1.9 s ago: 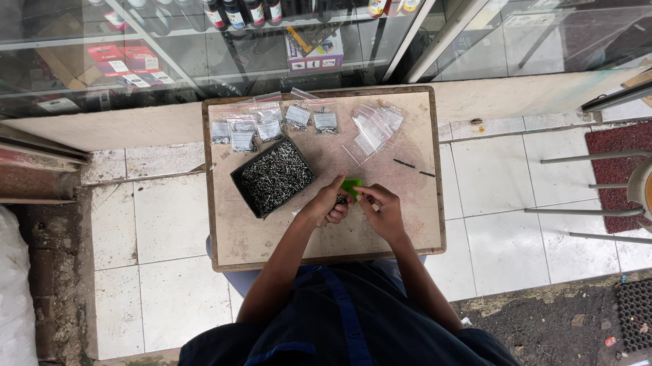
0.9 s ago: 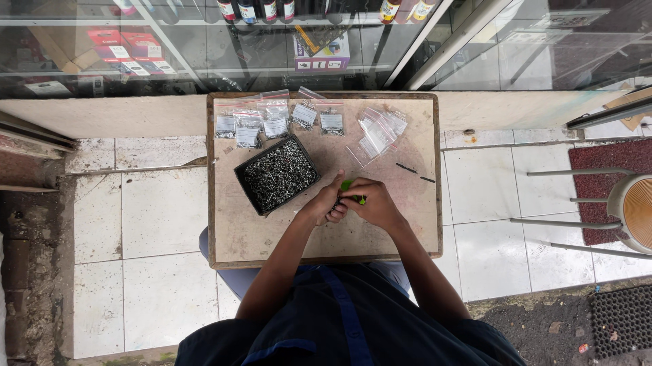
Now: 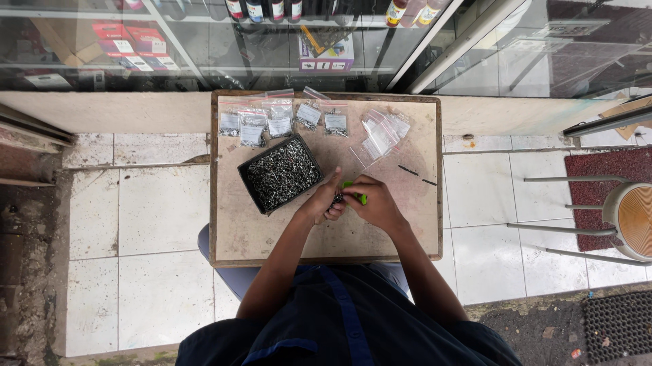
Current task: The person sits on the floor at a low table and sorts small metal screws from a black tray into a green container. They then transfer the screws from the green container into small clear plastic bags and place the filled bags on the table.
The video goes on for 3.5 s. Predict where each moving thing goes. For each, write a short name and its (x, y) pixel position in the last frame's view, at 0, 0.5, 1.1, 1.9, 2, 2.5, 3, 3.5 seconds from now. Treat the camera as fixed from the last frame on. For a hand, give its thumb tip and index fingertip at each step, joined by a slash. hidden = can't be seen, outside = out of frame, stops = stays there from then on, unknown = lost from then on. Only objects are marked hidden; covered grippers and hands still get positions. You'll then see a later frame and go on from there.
left hand: (337, 165)/(350, 199) (340, 182)/(340, 199) (294, 201)/(300, 223) stops
right hand: (345, 195)/(340, 189) (337, 205)/(337, 197) (337, 197)/(344, 173) stops

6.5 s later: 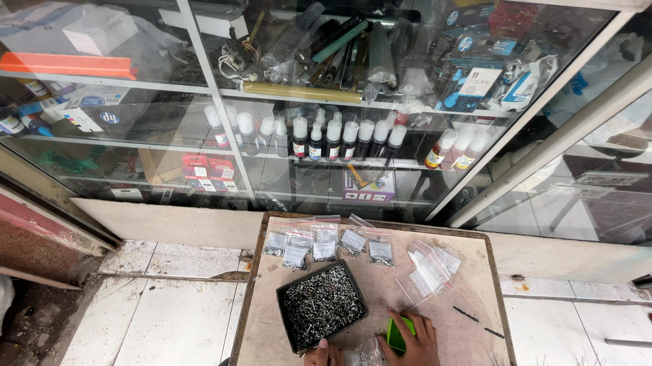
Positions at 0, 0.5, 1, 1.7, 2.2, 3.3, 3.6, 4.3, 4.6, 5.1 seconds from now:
small green plastic container: (399, 332) (399, 331) (400, 336) (402, 337) (401, 335) (391, 352) (386, 358) (393, 360) stops
left hand: (324, 338)/(326, 365) (322, 334)/(327, 364) (325, 339)/outside (321, 337)/outside (321, 337)/outside (321, 339)/outside (321, 339)/outside (321, 339)/outside (307, 338)/outside (336, 355)/outside
right hand: (378, 337)/(389, 310) (379, 335)/(389, 310) (379, 347)/(402, 310) (424, 332)/(425, 317) (401, 338)/(399, 332) (387, 363)/(379, 360) outside (405, 356)/(400, 350) outside/(398, 364) outside

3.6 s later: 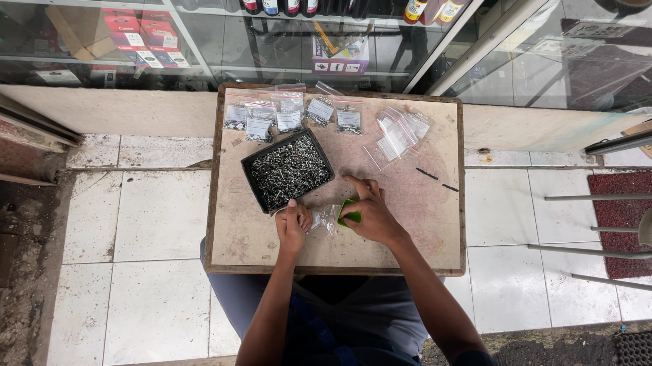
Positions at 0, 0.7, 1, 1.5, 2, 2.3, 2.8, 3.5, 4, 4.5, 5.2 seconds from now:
small green plastic container: (350, 211) (356, 211) (356, 208) (355, 208) (359, 206) (368, 202) (321, 161) (369, 199) stops
handful of small metal screws: hidden hidden hidden hidden hidden hidden hidden (305, 238) (321, 228) (327, 230) (332, 230)
left hand: (290, 199)/(300, 226) (290, 199)/(301, 226) (276, 199)/(289, 225) (303, 211)/(306, 238) (301, 212)/(302, 238) (299, 212)/(300, 237) (295, 215)/(295, 236) (298, 213)/(298, 232) (306, 207)/(317, 209) (312, 207)/(326, 203) (319, 210)/(334, 201)
right hand: (345, 221)/(340, 220) (367, 208)/(362, 203) (358, 224)/(361, 215) (376, 224)/(374, 214) (365, 217)/(362, 196) (373, 216)/(379, 187) (333, 180)/(308, 149) (369, 216)/(383, 185) (346, 242)/(344, 232) (343, 238)/(341, 237) (348, 229)/(344, 224)

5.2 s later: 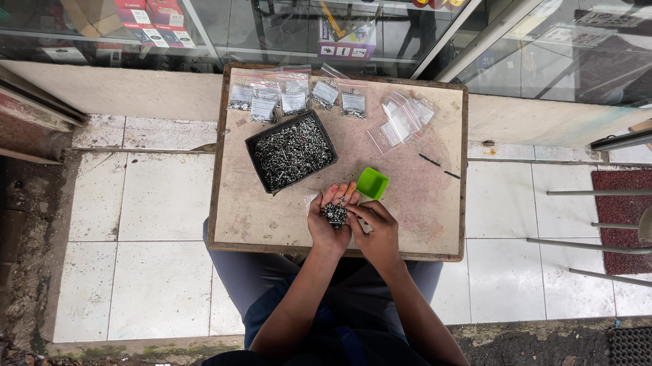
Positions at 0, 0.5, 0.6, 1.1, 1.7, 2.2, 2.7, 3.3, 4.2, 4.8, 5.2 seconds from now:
left hand: (322, 193)/(337, 185) (323, 193)/(338, 185) (322, 194)/(337, 185) (321, 194)/(334, 190) (322, 194)/(319, 214) (319, 192)/(315, 212) (339, 194)/(337, 212) (364, 170)/(358, 189) (377, 170)/(363, 182) (367, 170)/(353, 193) (369, 181)/(349, 204)
right hand: (350, 211)/(346, 205) (348, 211)/(345, 209) (343, 217)/(342, 210) (339, 223)/(338, 222) (368, 204)/(368, 201) (373, 191)/(368, 186) (357, 201)/(354, 191) (397, 201)/(393, 198) (396, 200)/(392, 197) (367, 195)/(380, 171) (366, 195)/(377, 176)

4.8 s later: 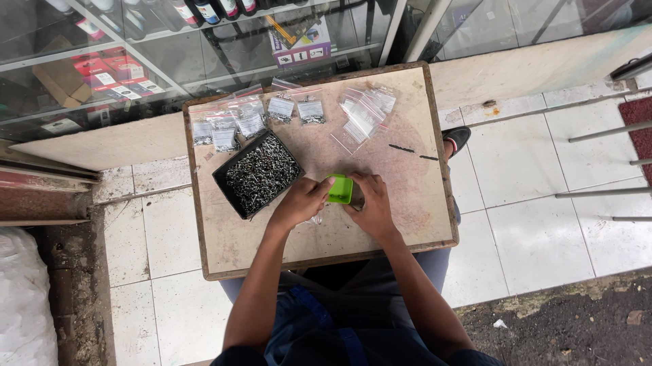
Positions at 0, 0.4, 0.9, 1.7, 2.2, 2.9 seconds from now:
left hand: (333, 179)/(323, 204) (337, 189)/(323, 216) (335, 189)/(328, 201) (330, 184)/(343, 185) (338, 182)/(343, 190) (331, 189)/(347, 180)

